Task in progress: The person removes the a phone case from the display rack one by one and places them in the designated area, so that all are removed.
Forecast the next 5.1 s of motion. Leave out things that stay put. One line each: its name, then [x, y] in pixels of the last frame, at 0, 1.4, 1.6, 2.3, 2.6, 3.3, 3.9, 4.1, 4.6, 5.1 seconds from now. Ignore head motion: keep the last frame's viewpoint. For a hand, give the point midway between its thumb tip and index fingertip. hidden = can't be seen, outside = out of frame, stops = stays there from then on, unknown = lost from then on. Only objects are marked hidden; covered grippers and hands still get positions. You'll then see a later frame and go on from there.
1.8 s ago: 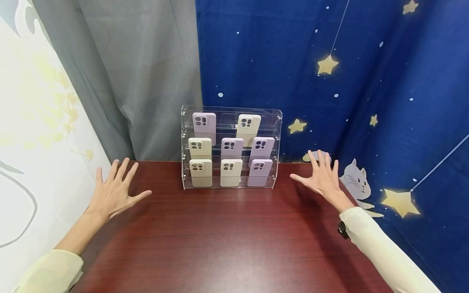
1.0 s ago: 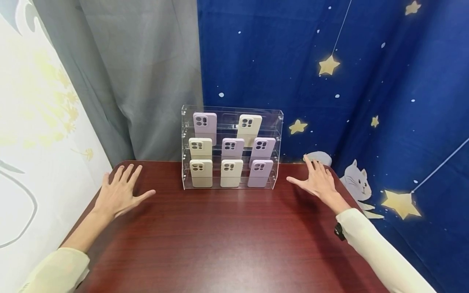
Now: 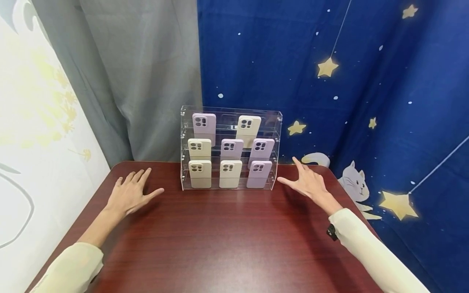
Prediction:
lavender phone case: [259, 174] [259, 174] [259, 174] [259, 174] [259, 174] [259, 174] [258, 174] [258, 174] [259, 170] [260, 164]
left hand: [151, 179] [169, 172] [171, 170] [177, 166] stops
right hand: [284, 168] [272, 166] [270, 165] [268, 164] [267, 165] [263, 165] [263, 165] [263, 165] [265, 162] [268, 156]

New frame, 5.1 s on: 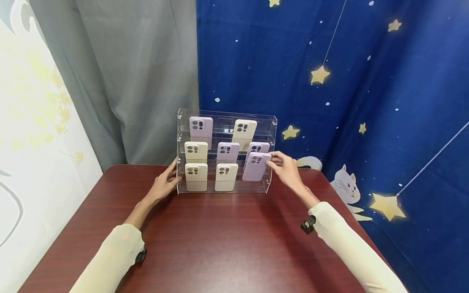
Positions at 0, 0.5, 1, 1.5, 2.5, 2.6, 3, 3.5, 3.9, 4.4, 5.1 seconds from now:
lavender phone case: [256, 167] [253, 163] [244, 168] [230, 174] [202, 191] [199, 192] [194, 198] [190, 203] [185, 208] [178, 211] [177, 212]
right hand: [264, 159] [262, 156] [252, 154] [237, 158] [208, 173] [206, 175] [199, 181] [196, 185] [191, 190] [185, 193] [184, 195]

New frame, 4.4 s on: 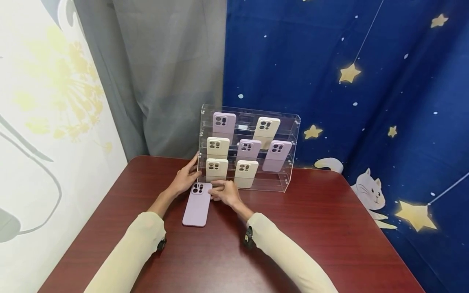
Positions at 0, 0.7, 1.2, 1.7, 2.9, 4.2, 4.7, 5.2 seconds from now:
right hand: [204, 188] [203, 189] [207, 190] [215, 187] [257, 171] [249, 164] [251, 159] [245, 163]

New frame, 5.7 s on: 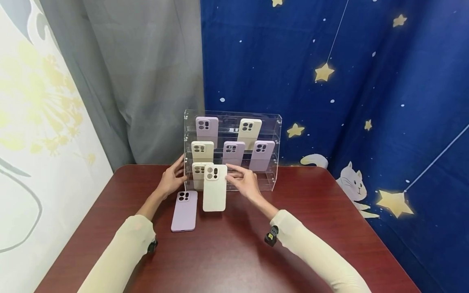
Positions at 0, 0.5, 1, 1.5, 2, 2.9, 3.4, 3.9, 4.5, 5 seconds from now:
cream phone case: [215, 187] [212, 196] [209, 202] [208, 206] [207, 209] stops
right hand: [221, 171] [218, 179] [216, 185] [214, 190] [212, 194] [214, 194] [214, 188] [214, 179] [210, 171] [206, 170]

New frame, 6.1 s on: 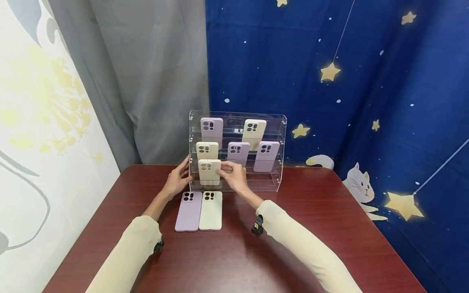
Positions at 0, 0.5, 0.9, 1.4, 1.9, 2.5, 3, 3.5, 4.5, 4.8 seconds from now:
cream phone case: [210, 173] [211, 169] [212, 168] [215, 174] [221, 181] [229, 188] [232, 195] [234, 201] [232, 210] [232, 210]
right hand: [212, 167] [213, 165] [216, 163] [219, 161] [225, 165] [233, 172] [236, 179] [239, 186] [235, 197] [236, 197]

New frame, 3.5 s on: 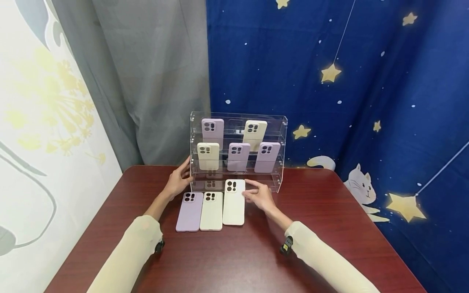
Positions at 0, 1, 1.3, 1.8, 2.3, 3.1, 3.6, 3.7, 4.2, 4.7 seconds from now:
right hand: [239, 187] [236, 197] [236, 198] [240, 195] [249, 185] [259, 177] [267, 169] [268, 168] [274, 158] [272, 154]

